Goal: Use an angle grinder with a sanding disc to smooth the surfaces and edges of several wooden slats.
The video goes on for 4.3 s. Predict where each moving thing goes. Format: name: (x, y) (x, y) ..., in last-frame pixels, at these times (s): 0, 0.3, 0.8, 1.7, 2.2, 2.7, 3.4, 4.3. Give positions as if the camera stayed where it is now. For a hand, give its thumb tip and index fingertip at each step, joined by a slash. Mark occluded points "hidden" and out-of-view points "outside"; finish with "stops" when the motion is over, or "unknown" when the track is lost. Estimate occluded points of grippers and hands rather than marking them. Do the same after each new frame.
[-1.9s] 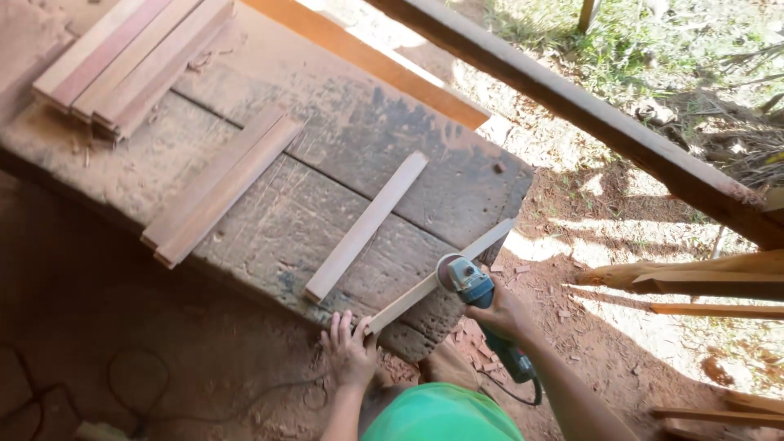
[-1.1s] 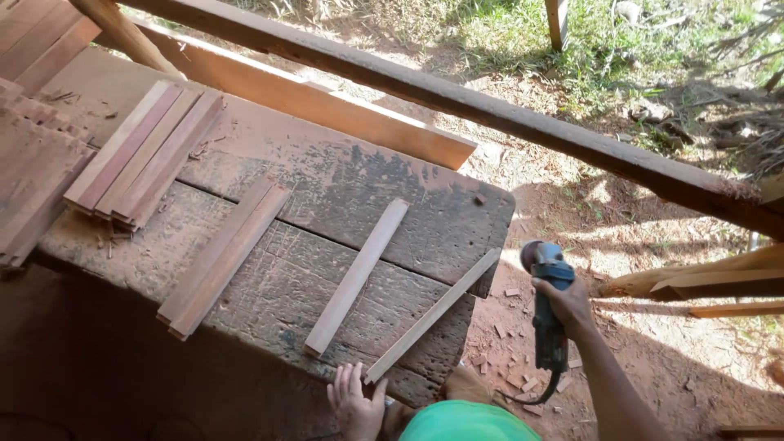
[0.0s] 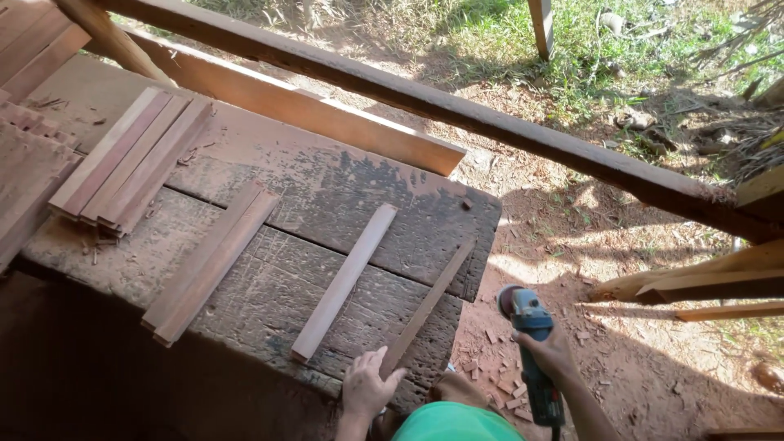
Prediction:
blue corded angle grinder: (534, 349) (508, 300) (488, 298) (423, 359) (422, 360) (489, 295) (463, 315) (385, 385)
wooden slat: (425, 310) (412, 314) (401, 319) (400, 322) (398, 321) (403, 321) (404, 307) (396, 304)
left hand: (398, 371)/(382, 349) (367, 386)/(354, 362) (354, 393)/(351, 367) (350, 390)/(349, 368) (347, 398)/(344, 376) (349, 399)/(344, 378) (357, 376)/(345, 363) (356, 372)/(346, 360)
right hand: (513, 336)/(531, 321) (486, 295)/(503, 273) (464, 297)/(480, 271) (403, 372)/(412, 330) (405, 375)/(410, 332) (466, 290)/(481, 270) (428, 319)/(457, 295) (357, 409)/(375, 359)

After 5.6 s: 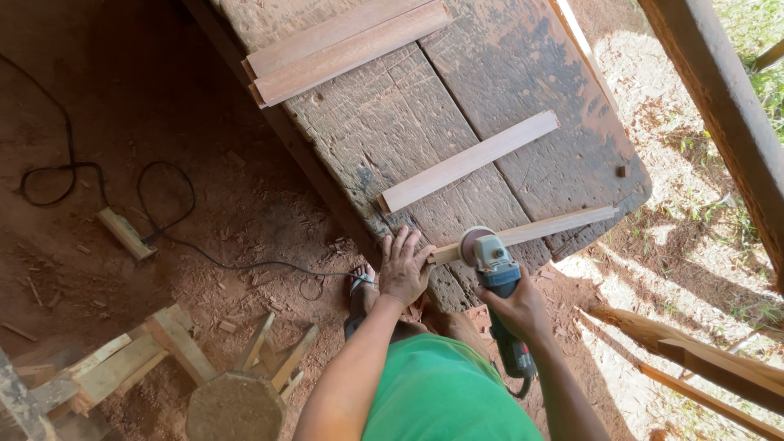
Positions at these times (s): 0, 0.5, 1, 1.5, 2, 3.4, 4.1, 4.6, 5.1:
blue corded angle grinder: (501, 295) (475, 301) (609, 304) (593, 357) (599, 308) (480, 297) (478, 299) (558, 291) (595, 294)
wooden slat: (521, 234) (525, 234) (528, 240) (516, 249) (507, 252) (505, 245) (506, 248) stops
left hand: (436, 263)/(432, 246) (435, 263)/(433, 247) (445, 271)/(436, 255) (429, 281)/(430, 264) (428, 283)/(421, 256) (417, 276)/(415, 251) (416, 277)/(414, 251) (422, 280)/(420, 255) (425, 283)/(420, 257)
right hand: (467, 293)/(495, 275) (446, 301)/(471, 267) (581, 279)/(602, 284) (584, 337)/(596, 336) (586, 292)/(603, 285) (450, 298)/(478, 269) (453, 298)/(480, 268) (538, 281)/(556, 268) (581, 279)/(600, 266)

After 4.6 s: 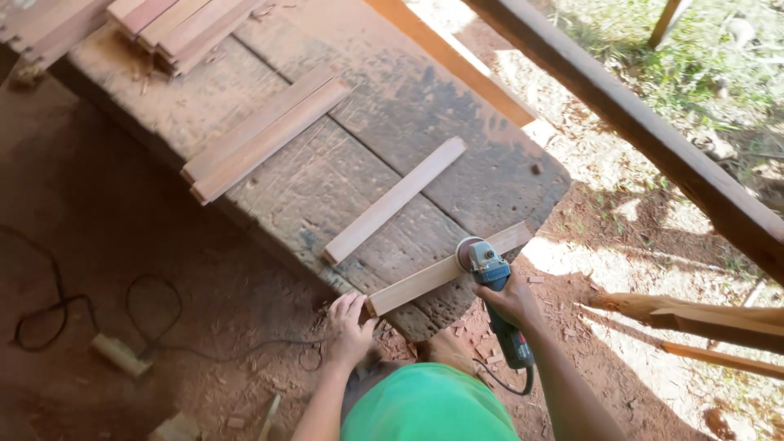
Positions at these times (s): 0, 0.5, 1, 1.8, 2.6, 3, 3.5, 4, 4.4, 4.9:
blue corded angle grinder: (496, 295) (535, 287) (561, 282) (593, 345) (591, 340) (563, 299) (542, 258) (503, 271) (460, 290) (459, 290)
wooden slat: (448, 269) (453, 271) (457, 270) (471, 266) (463, 257) (448, 257) stops
left hand: (375, 320)/(366, 297) (380, 322)/(369, 298) (384, 325)/(373, 301) (468, 283)/(459, 256) (487, 261)/(491, 270) (392, 292)/(389, 265) (383, 308)/(372, 282) stops
right hand: (473, 291)/(492, 273) (514, 278)/(534, 260) (544, 268)/(563, 258) (583, 326)/(596, 333) (579, 330)/(593, 330) (546, 289)/(565, 280) (521, 246)/(542, 233) (471, 264)/(498, 247) (430, 292)/(452, 264) (430, 293)/(450, 264)

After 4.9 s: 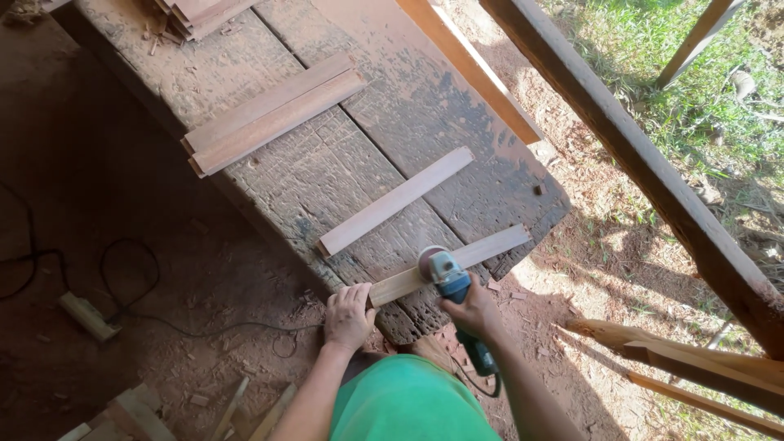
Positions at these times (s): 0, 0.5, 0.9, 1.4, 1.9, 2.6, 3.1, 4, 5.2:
blue corded angle grinder: (458, 304) (506, 289) (533, 281) (561, 278) (524, 290) (460, 310) (424, 319) (423, 311) (502, 285)
right hand: (429, 304)/(451, 277) (483, 284)/(504, 264) (515, 272)/(533, 258) (550, 260)/(564, 259) (504, 278)/(524, 267) (431, 308)/(458, 285) (393, 320)/(419, 289) (393, 317)/(421, 286) (464, 272)/(494, 267)

